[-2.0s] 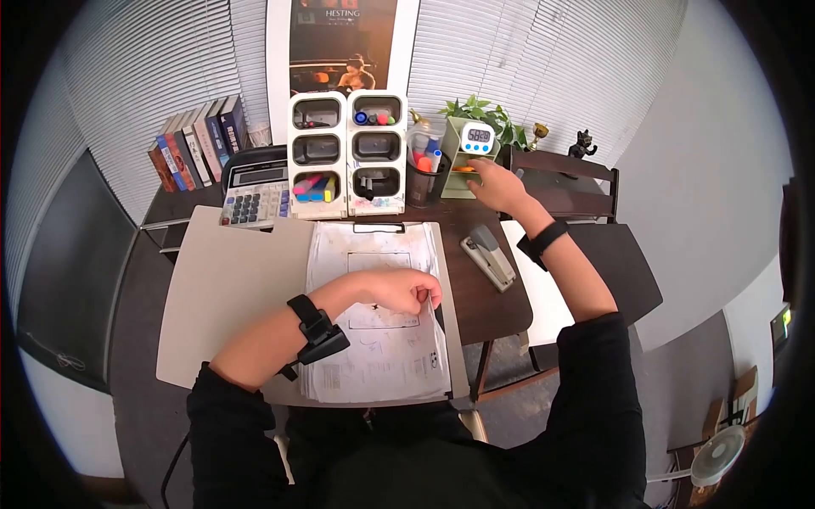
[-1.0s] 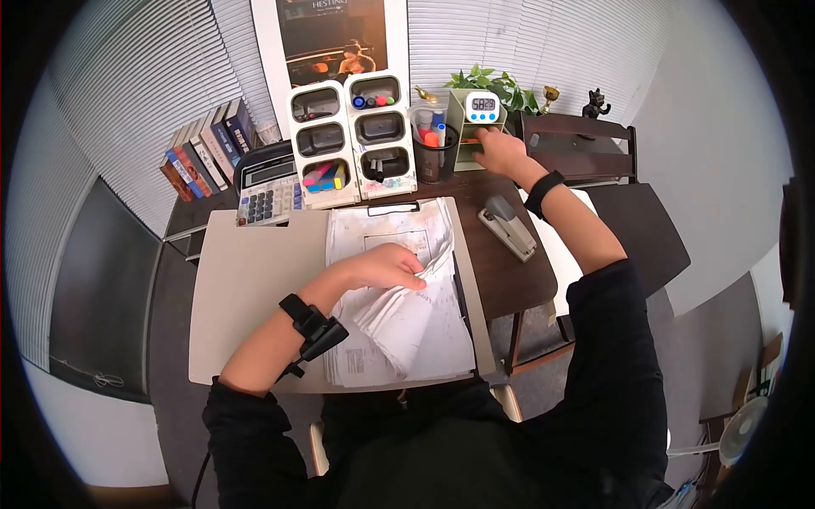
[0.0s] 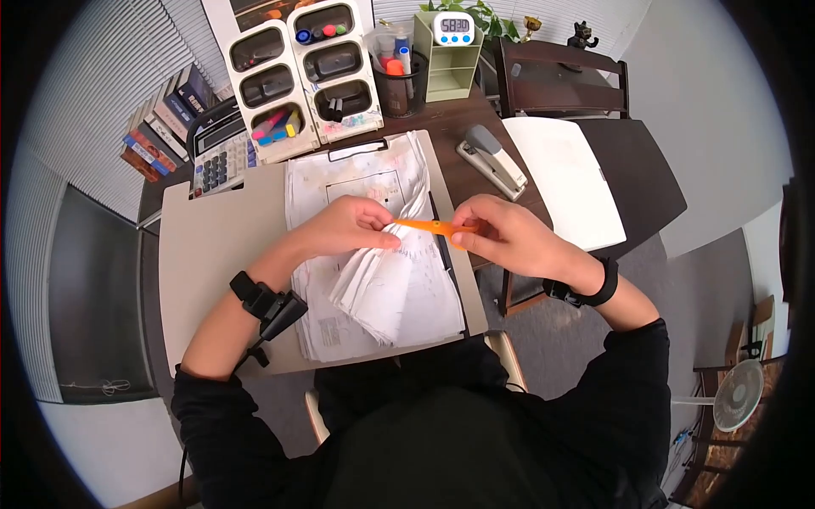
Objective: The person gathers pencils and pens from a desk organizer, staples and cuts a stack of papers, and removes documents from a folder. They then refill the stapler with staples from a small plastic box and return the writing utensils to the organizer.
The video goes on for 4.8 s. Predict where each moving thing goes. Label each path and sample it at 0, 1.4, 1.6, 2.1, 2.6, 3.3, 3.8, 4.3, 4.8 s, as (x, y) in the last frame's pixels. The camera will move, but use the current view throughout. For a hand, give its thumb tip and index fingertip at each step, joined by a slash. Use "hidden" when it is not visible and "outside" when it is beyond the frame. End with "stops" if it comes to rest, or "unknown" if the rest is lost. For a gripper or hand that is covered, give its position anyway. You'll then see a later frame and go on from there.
orange scissors: (439, 228) (443, 238) (441, 243) (438, 241) (438, 234) (432, 242) stops
right hand: (460, 238)/(460, 227) (463, 256)/(462, 235) (460, 260)/(460, 241) (459, 258)/(454, 238) (468, 241)/(442, 218) (461, 251)/(430, 231) (465, 248)/(431, 233) (459, 251)/(431, 230) (463, 247)/(425, 227)

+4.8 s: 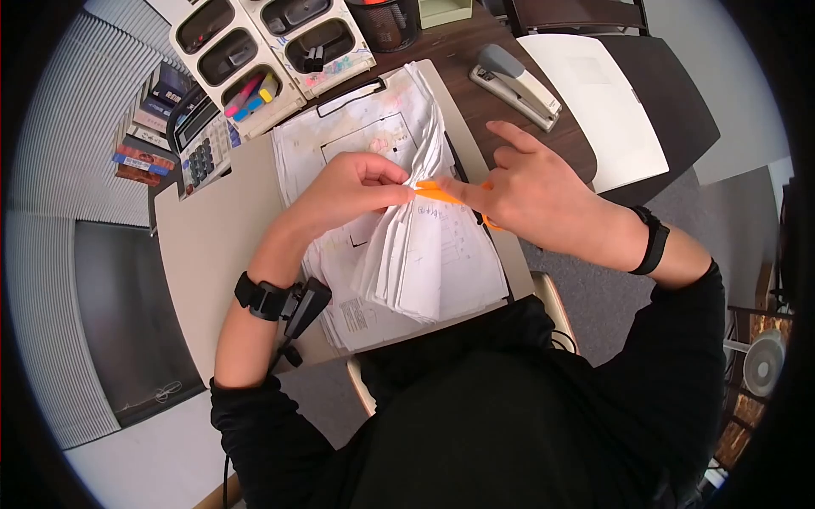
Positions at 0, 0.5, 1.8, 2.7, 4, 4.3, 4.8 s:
orange scissors: (458, 197) (454, 192) (463, 184) (425, 171) (436, 169) (439, 166) (451, 157)
left hand: (406, 196)/(405, 186) (405, 194)/(404, 185) (414, 191)/(414, 187) (413, 198)/(419, 194) (427, 211)/(428, 203) (429, 209)/(427, 207) (428, 208)/(421, 203)
right hand: (496, 197)/(445, 178) (498, 186)/(449, 176) (490, 193)/(453, 167) (442, 205)/(438, 164) (452, 201)/(445, 161) (451, 198)/(447, 158) (465, 188)/(458, 154)

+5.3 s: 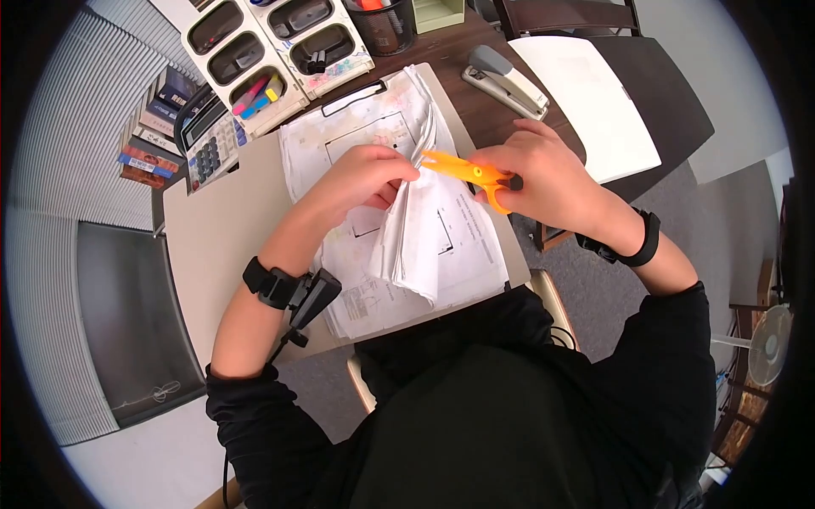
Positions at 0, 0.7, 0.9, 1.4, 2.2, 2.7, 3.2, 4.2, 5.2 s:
orange scissors: (476, 173) (468, 184) (461, 182) (460, 181) (468, 185) (418, 159) (418, 159) (456, 135) (464, 194)
left hand: (417, 171)/(412, 176) (408, 170)/(410, 176) (405, 170)/(408, 174) (417, 195)/(410, 185) (410, 184)/(405, 179) (419, 186)/(412, 182) (437, 220)/(430, 183) (417, 191)/(422, 182) (407, 185)/(410, 176)
right hand: (496, 190)/(471, 160) (487, 190)/(453, 167) (479, 190)/(450, 167) (485, 184)/(450, 165) (494, 197)/(442, 166) (443, 163)/(408, 144) (447, 164)/(415, 154) (478, 165)/(435, 114) (488, 214)/(452, 177)

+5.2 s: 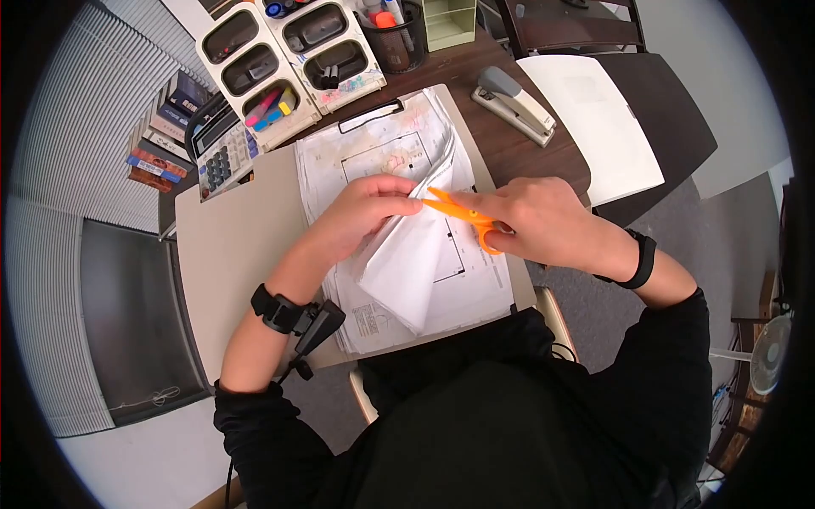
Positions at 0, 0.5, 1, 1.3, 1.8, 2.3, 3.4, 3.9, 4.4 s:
orange scissors: (472, 215) (465, 215) (456, 203) (464, 216) (463, 219) (454, 222) (451, 216) (469, 216) (460, 209)
right hand: (494, 234)/(461, 198) (489, 231)/(453, 193) (497, 218)/(460, 192) (494, 225)/(458, 195) (488, 231)/(457, 202) (488, 231)/(456, 202) (491, 229)/(452, 201) (491, 235)/(466, 202) (483, 214)/(469, 195)

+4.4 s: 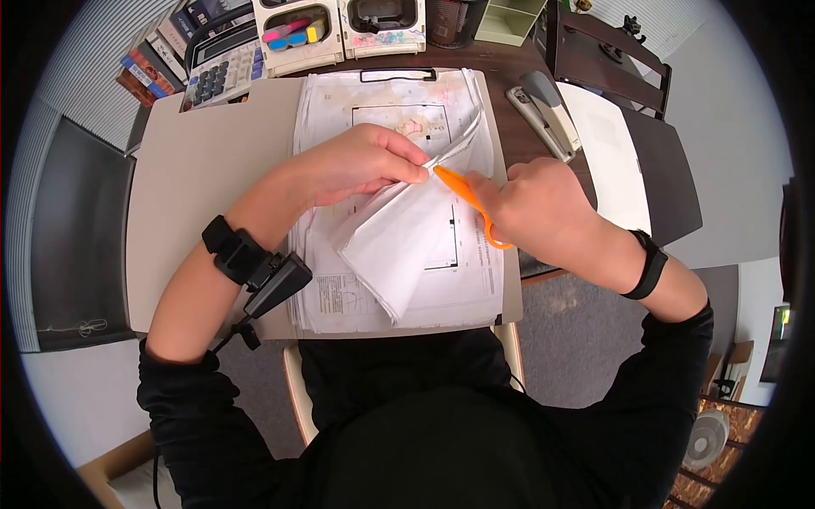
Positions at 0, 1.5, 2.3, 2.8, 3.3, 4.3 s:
orange scissors: (472, 197) (482, 188) (476, 188) (466, 183) (485, 201) (486, 178)
right hand: (496, 209)/(487, 185) (509, 199)/(489, 172) (504, 196)/(492, 175) (505, 198)/(496, 181) (502, 205)/(519, 215) (522, 181)/(511, 171)

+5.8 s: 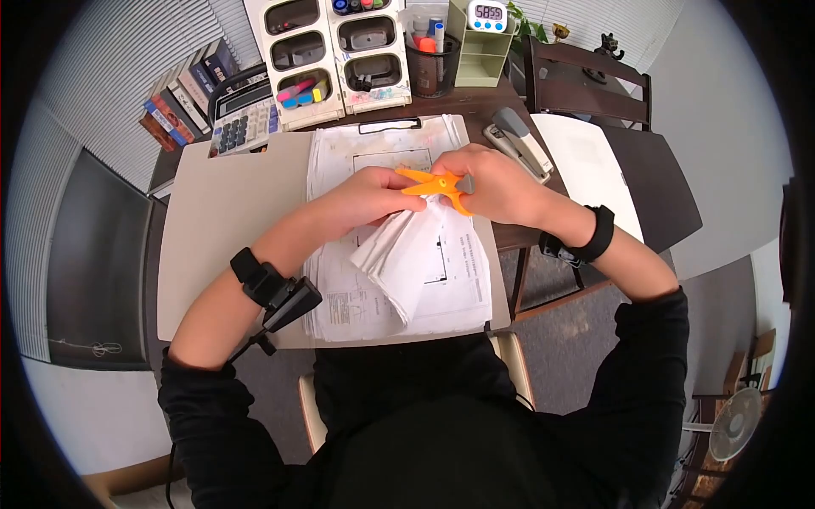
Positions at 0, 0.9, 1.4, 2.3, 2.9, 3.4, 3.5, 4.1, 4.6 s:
orange scissors: (441, 185) (495, 202) (506, 205) (506, 201) (507, 203) (508, 204) (509, 204) (507, 205) (483, 173)
left hand: (425, 203)/(423, 199) (448, 228)/(450, 212) (451, 229)/(467, 214) (456, 211)/(453, 212) (458, 211)/(460, 206) (458, 207)/(453, 201) (462, 204)/(453, 200) (461, 214)/(448, 212) (463, 215)/(449, 219)
right hand: (454, 198)/(438, 175) (467, 233)/(482, 210) (477, 225)/(492, 210) (478, 223)/(491, 207) (476, 227)/(492, 209) (477, 228)/(492, 210) (478, 228)/(492, 210) (477, 230)/(491, 212) (467, 200)/(477, 185)

